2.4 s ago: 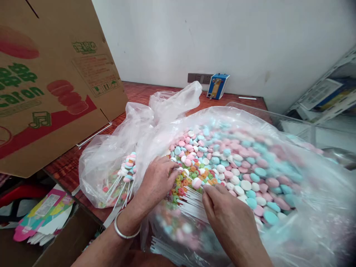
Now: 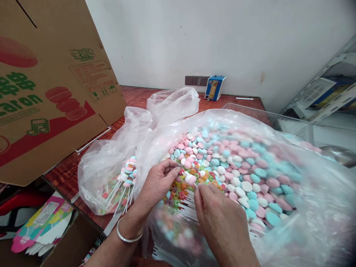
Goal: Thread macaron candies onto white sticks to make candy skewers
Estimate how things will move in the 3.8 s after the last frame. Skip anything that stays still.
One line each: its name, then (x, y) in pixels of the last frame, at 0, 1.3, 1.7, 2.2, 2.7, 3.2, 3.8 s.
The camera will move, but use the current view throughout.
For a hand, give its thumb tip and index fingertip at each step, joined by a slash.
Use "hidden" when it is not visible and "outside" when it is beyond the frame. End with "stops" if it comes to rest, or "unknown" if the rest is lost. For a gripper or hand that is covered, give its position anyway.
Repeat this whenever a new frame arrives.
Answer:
white stick with macaron candies: (191, 180) (195, 186) (203, 186) (228, 190) (231, 166) (248, 178) (234, 190)
pale pink macaron candy: hidden hidden hidden hidden hidden (236, 183) (216, 169)
left hand: (183, 169)/(182, 169) (181, 176)/(185, 174) (196, 179)/(196, 174) (229, 195)/(232, 184) (222, 169)/(226, 171) (241, 176)/(241, 179) (224, 174)/(217, 162)
right hand: (202, 190)/(202, 200) (210, 197)/(210, 207) (213, 198)/(208, 208) (231, 198)/(223, 206) (233, 175)/(226, 174) (238, 185)/(229, 180) (239, 203)/(232, 216)

